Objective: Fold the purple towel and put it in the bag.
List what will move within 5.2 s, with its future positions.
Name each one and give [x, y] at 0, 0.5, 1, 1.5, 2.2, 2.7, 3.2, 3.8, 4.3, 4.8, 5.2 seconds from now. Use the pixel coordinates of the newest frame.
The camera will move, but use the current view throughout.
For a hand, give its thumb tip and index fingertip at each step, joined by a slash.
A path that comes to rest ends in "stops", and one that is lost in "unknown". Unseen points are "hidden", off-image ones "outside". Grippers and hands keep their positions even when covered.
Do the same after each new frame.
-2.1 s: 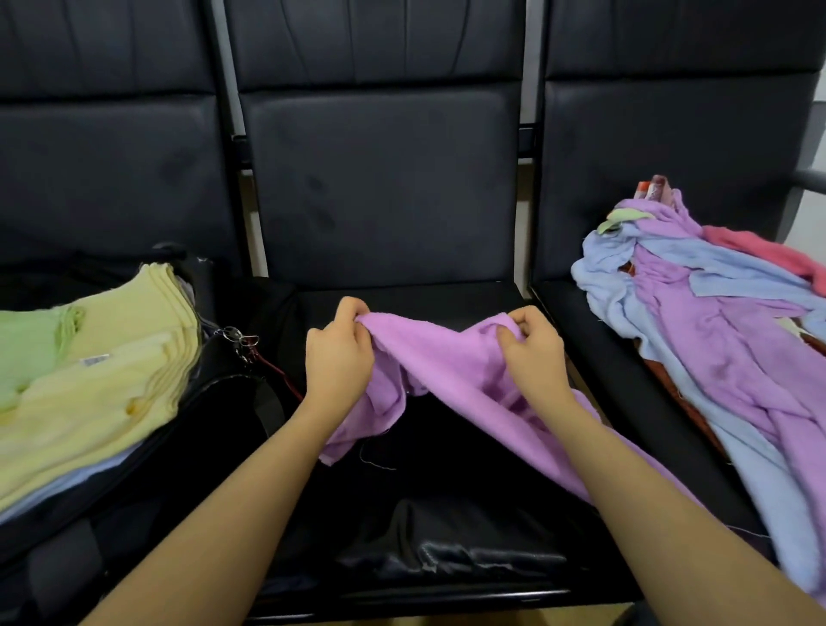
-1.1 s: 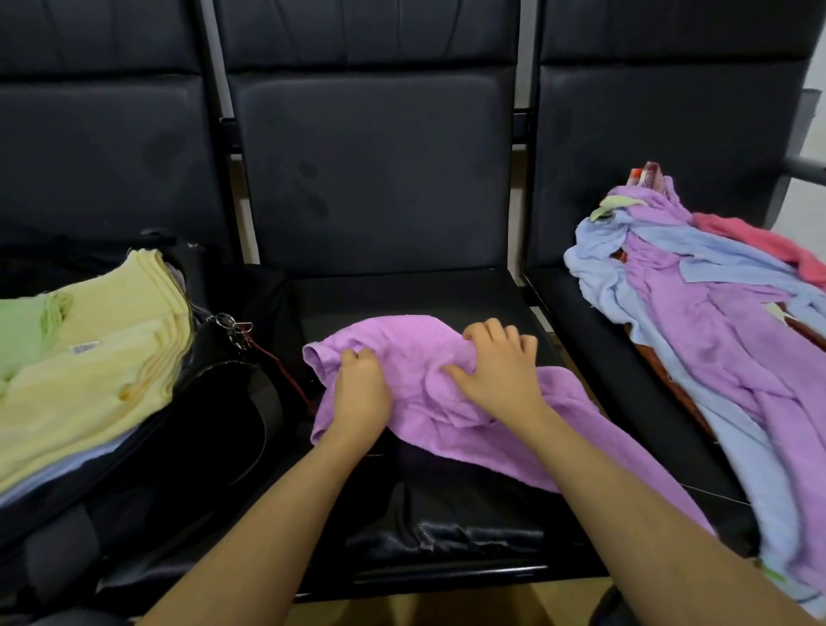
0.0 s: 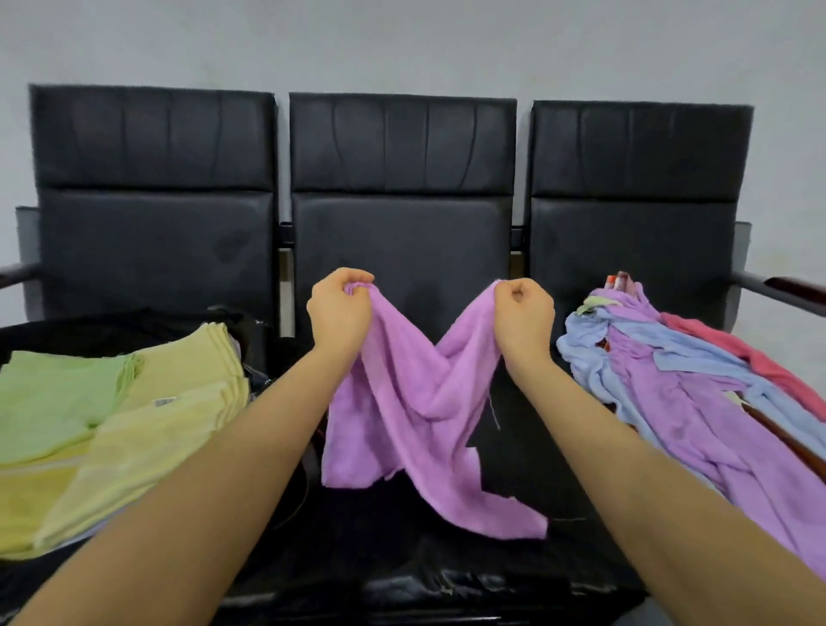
purple towel: [419, 400] [414, 338] [445, 369] [443, 356] [449, 339] [449, 324] [442, 338] [438, 352] [439, 354] [448, 278] [452, 364]
left hand: [349, 296]/[374, 279] [317, 196]/[339, 174] [311, 197]/[319, 193] [329, 200]/[335, 180] [299, 174]/[318, 164] [316, 201]/[322, 190] [307, 212]/[321, 207] [297, 238]/[301, 213] [337, 254]/[345, 236] [343, 228]/[354, 210] [338, 326]/[350, 327]
right hand: [507, 284]/[500, 304] [549, 188]/[540, 189] [576, 194]/[579, 196] [587, 225]/[576, 201] [605, 206]/[609, 181] [616, 215]/[614, 172] [608, 219]/[601, 192] [598, 244]/[598, 227] [569, 256]/[546, 249] [563, 223]/[551, 212] [578, 317]/[564, 314]

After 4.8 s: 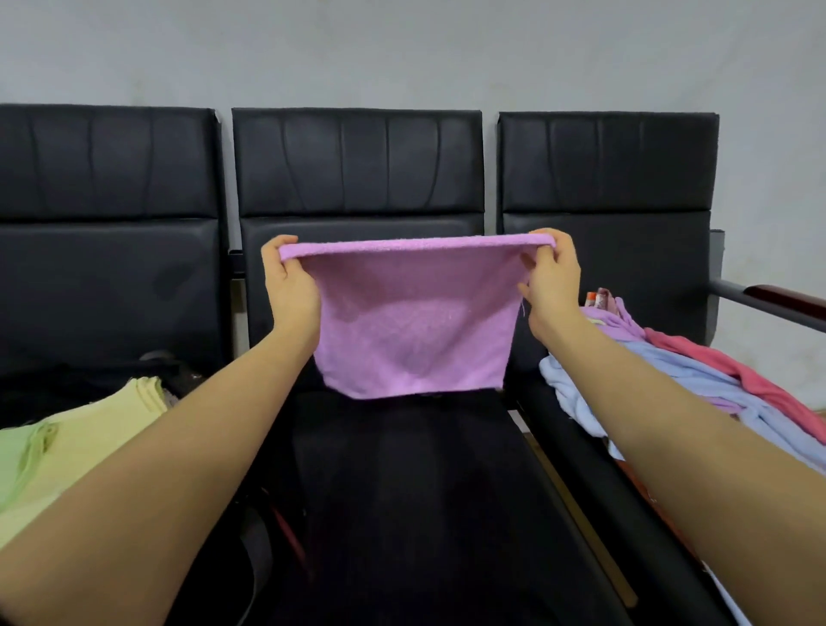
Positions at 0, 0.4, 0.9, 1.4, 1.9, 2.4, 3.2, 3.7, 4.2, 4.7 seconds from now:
purple towel: [416, 316] [426, 427] [434, 500] [429, 485] [431, 484] [422, 488] [420, 531] [447, 525] [417, 524] [213, 464]
left hand: [289, 264]/[301, 242] [288, 380]/[305, 377] [321, 453]/[325, 459] [315, 441]/[319, 415] [339, 453]/[311, 427] [337, 478]/[339, 446] [393, 451]/[397, 426] [397, 483]/[390, 462] [383, 481]/[378, 451] [193, 401]/[203, 374]
right hand: [541, 248]/[527, 236] [565, 353]/[549, 349] [530, 423]/[534, 437] [525, 400]/[527, 405] [508, 424]/[505, 395] [442, 461]/[436, 433] [450, 485]/[446, 475] [468, 479]/[500, 480] [440, 472]/[459, 443] [287, 376]/[318, 336]

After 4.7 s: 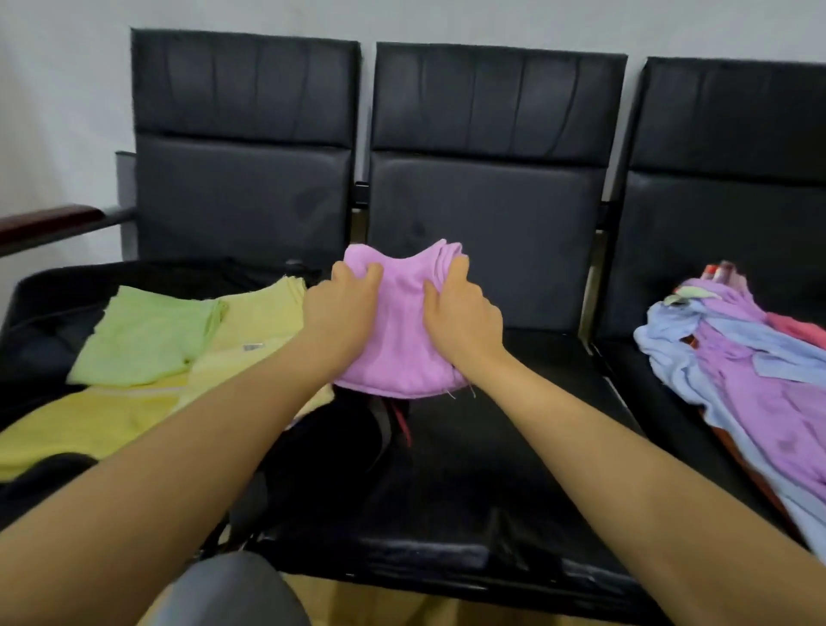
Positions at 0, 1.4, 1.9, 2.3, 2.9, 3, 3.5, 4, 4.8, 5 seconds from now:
purple towel: [403, 323] [158, 431] [129, 398] stops
purple towel with woven band: [768, 407] [768, 407] [768, 407] [768, 407] [768, 407] outside outside [806, 391] [592, 448] [588, 447]
left hand: [357, 290]/[362, 271] [107, 384]/[114, 372] [334, 327]/[341, 315] [566, 356]/[572, 349] [727, 417]/[738, 409] [730, 427]/[743, 412] [740, 379]/[750, 376] [693, 335]/[710, 336] [457, 401]/[463, 389] [476, 434]/[463, 404]
right hand: [434, 281]/[459, 253] [165, 383]/[175, 373] [390, 318]/[387, 330] [609, 358]/[599, 365] [745, 444]/[800, 440] [771, 433]/[790, 438] [788, 359]/[777, 361] [746, 366]/[732, 362] [506, 408]/[501, 418] [511, 438]/[508, 415]

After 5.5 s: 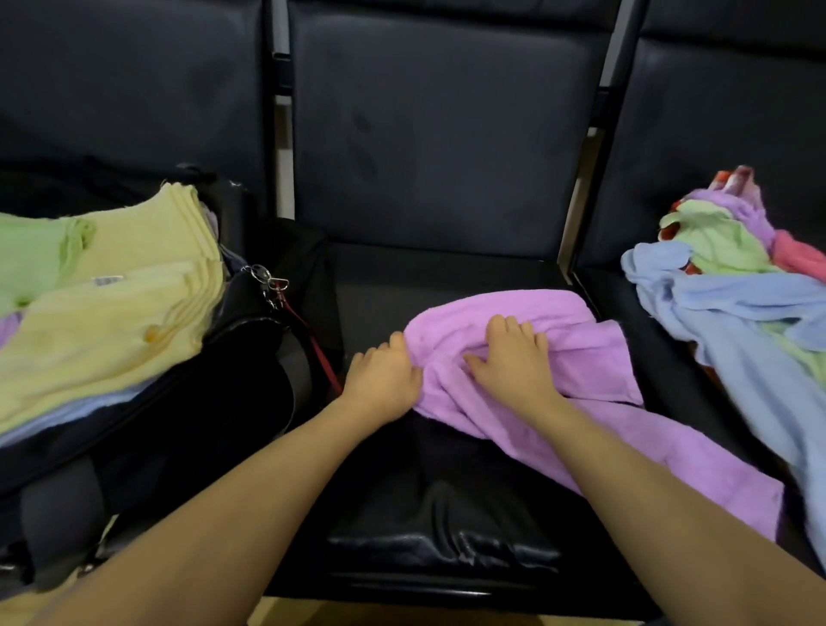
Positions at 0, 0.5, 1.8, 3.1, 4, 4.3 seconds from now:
purple towel with woven band: [549, 381] [539, 377] [495, 397] [497, 404] [485, 305] [466, 208]
left hand: [413, 361]/[398, 339] [398, 343]/[399, 324] [421, 295]/[430, 292] [449, 290]/[457, 296] [383, 124]/[389, 88] [346, 21]/outside
right hand: [472, 348]/[491, 337] [490, 331]/[486, 342] [435, 318]/[437, 316] [462, 285]/[478, 238] [598, 121]/[582, 164] [704, 17]/[707, 1]

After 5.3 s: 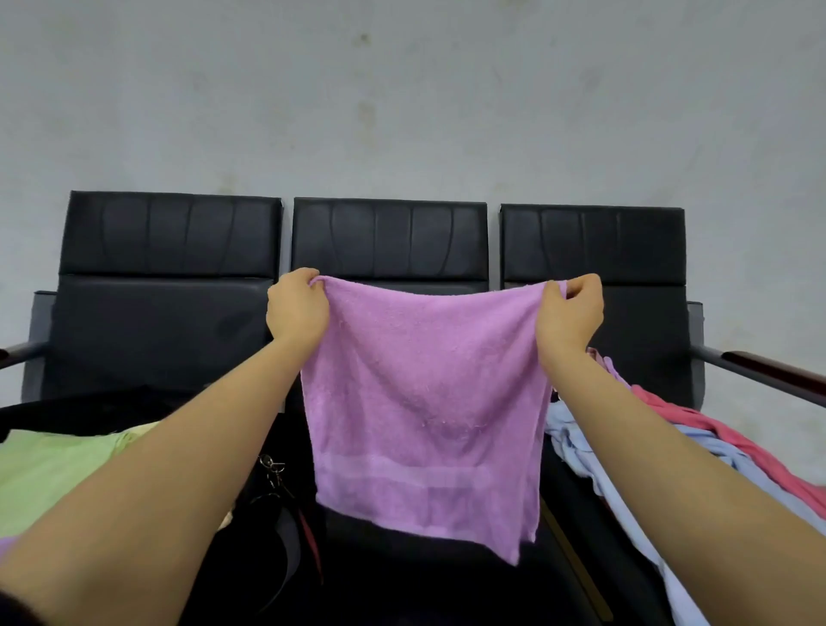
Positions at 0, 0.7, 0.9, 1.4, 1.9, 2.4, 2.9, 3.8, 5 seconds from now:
purple towel with woven band: [429, 410] [439, 423] [431, 423] [420, 410] [426, 434] [425, 395] [434, 439] [431, 514] [446, 525]
left hand: [305, 284]/[321, 293] [306, 303]/[319, 304] [302, 296]/[314, 298] [297, 294]/[295, 301] [307, 344]/[312, 330] [334, 326]/[338, 307] [324, 413]/[339, 409] [339, 471]/[345, 454] [358, 517]/[364, 483]
right hand: [559, 288]/[562, 293] [566, 297]/[566, 275] [561, 303]/[559, 282] [548, 300]/[544, 292] [539, 328]/[518, 331] [522, 326]/[506, 315] [549, 399]/[539, 401] [512, 448]/[514, 457] [455, 504]/[450, 481]

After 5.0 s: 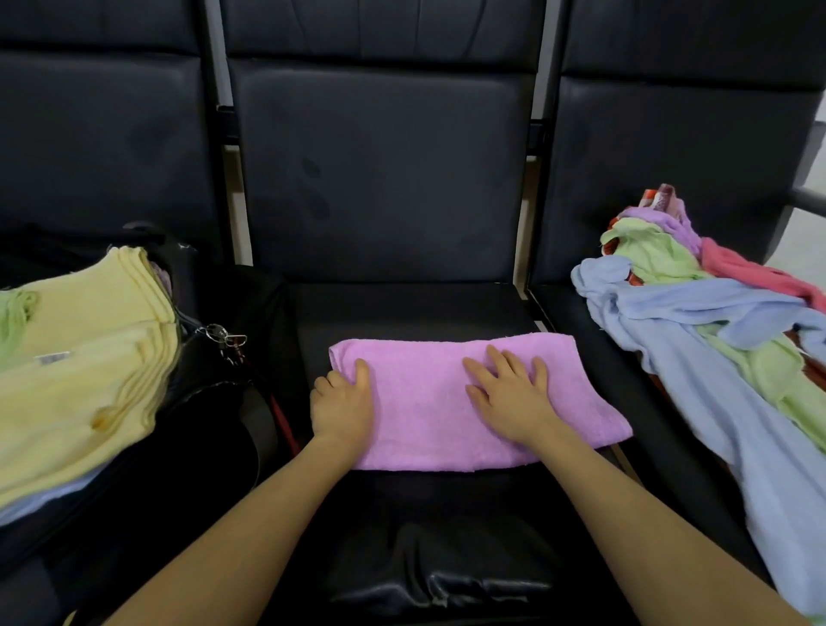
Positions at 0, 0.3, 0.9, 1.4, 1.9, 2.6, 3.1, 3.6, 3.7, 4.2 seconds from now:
purple towel with woven band: [458, 401] [455, 402] [436, 418] [454, 415] [465, 409] [456, 412] [377, 325] [111, 287] [69, 277] [92, 304]
left hand: [351, 393]/[358, 353] [346, 372]/[350, 343] [422, 346]/[425, 329] [425, 387]/[435, 368] [459, 403]/[428, 362] [417, 386]/[412, 368] [311, 360]/[316, 321] [29, 278]/[39, 245] outside [29, 316]/[42, 317]
right hand: [471, 380]/[465, 352] [442, 400]/[443, 361] [475, 375]/[469, 383] [475, 382]/[505, 384] [508, 370]/[514, 359] [487, 375]/[505, 375] [413, 276]/[428, 273] [123, 216]/[160, 212] [76, 207]/[116, 205] [127, 292]/[149, 253]

